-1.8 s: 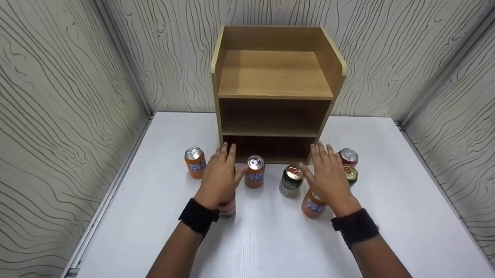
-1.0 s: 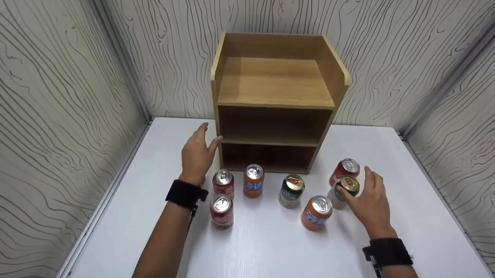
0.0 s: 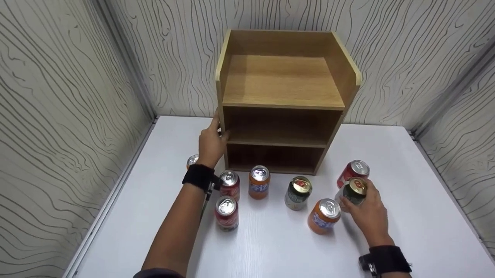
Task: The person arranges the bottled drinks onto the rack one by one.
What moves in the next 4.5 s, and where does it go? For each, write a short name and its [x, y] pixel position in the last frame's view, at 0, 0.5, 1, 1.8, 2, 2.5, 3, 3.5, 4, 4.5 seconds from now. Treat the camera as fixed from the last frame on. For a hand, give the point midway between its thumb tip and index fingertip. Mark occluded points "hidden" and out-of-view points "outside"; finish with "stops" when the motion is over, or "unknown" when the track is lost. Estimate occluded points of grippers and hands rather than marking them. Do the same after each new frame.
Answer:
green and white drink can: [352, 194] [351, 194] [346, 172] [292, 112] [276, 93] [246, 69] [239, 68] stops
right hand: [359, 194] [359, 193] [355, 172] [297, 110] [280, 90] [250, 65] [244, 63] [244, 63] [268, 80] [299, 133]

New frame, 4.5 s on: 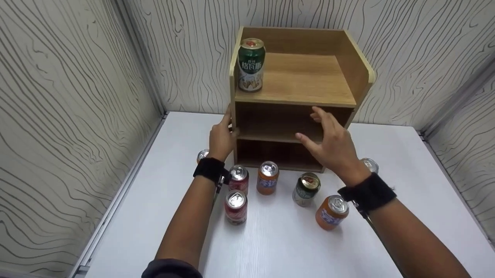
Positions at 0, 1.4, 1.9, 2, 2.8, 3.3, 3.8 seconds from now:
green and white drink can: [306, 189] [304, 189] [307, 183] [308, 178] [326, 103] [319, 66] [304, 66]
right hand: [310, 130] [310, 189] [312, 181] [313, 176] [333, 93] [325, 56] [311, 55]

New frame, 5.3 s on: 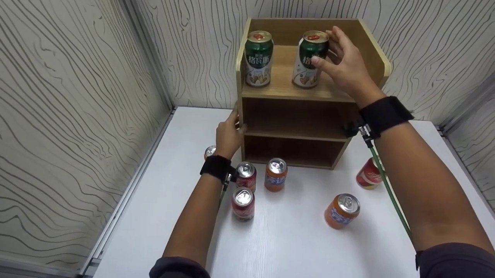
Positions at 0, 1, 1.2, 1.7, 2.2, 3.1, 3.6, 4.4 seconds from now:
orange Fanta can: [341, 211] [341, 211] [341, 211] [341, 211] [342, 211] [340, 196] [317, 152] [279, 120]
right hand: [329, 51] [372, 126] [372, 147] [363, 193] [351, 212] [347, 197] [322, 153] [285, 122]

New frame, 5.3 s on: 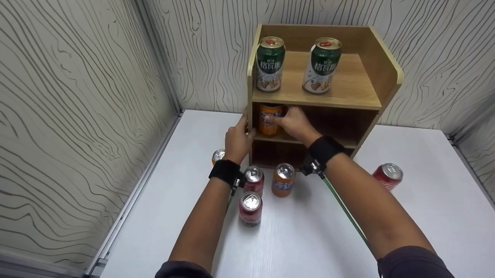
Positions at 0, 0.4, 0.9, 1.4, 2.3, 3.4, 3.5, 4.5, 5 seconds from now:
orange Fanta can: [283, 180] [283, 180] [283, 180] [283, 180] [283, 180] [283, 180] [282, 179] [289, 184] [296, 176]
right hand: [276, 115] [274, 114] [275, 114] [288, 124] [300, 161] [287, 182] [287, 181] [291, 186] [299, 177]

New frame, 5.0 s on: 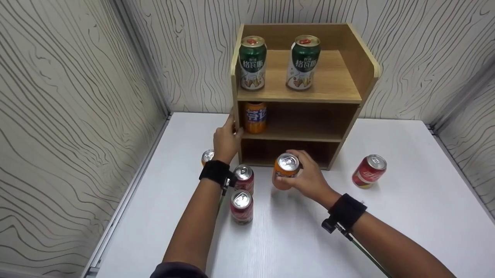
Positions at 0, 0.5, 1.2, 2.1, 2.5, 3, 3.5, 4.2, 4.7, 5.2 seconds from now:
orange Fanta can: [285, 171] [290, 163] [298, 137] [299, 124] [294, 120] stops
right hand: [287, 172] [294, 160] [303, 135] [303, 120] [300, 113] [298, 109] [297, 108] [297, 109] [302, 113] [310, 124]

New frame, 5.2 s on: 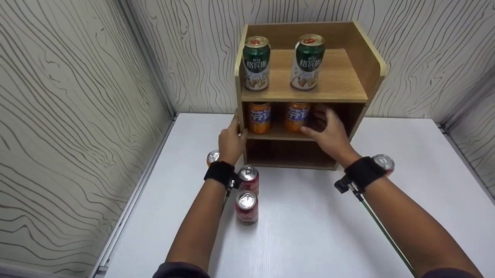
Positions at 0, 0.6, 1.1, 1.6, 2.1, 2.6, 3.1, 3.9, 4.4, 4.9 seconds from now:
red Coca-Cola can: [380, 168] [380, 168] [380, 168] [380, 168] [375, 170] [375, 171] [374, 173] [350, 167] [320, 166] [289, 159]
right hand: [315, 124] [335, 143] [368, 146] [394, 158] [390, 169] [383, 174] [382, 177] [358, 172] [327, 170] [297, 163]

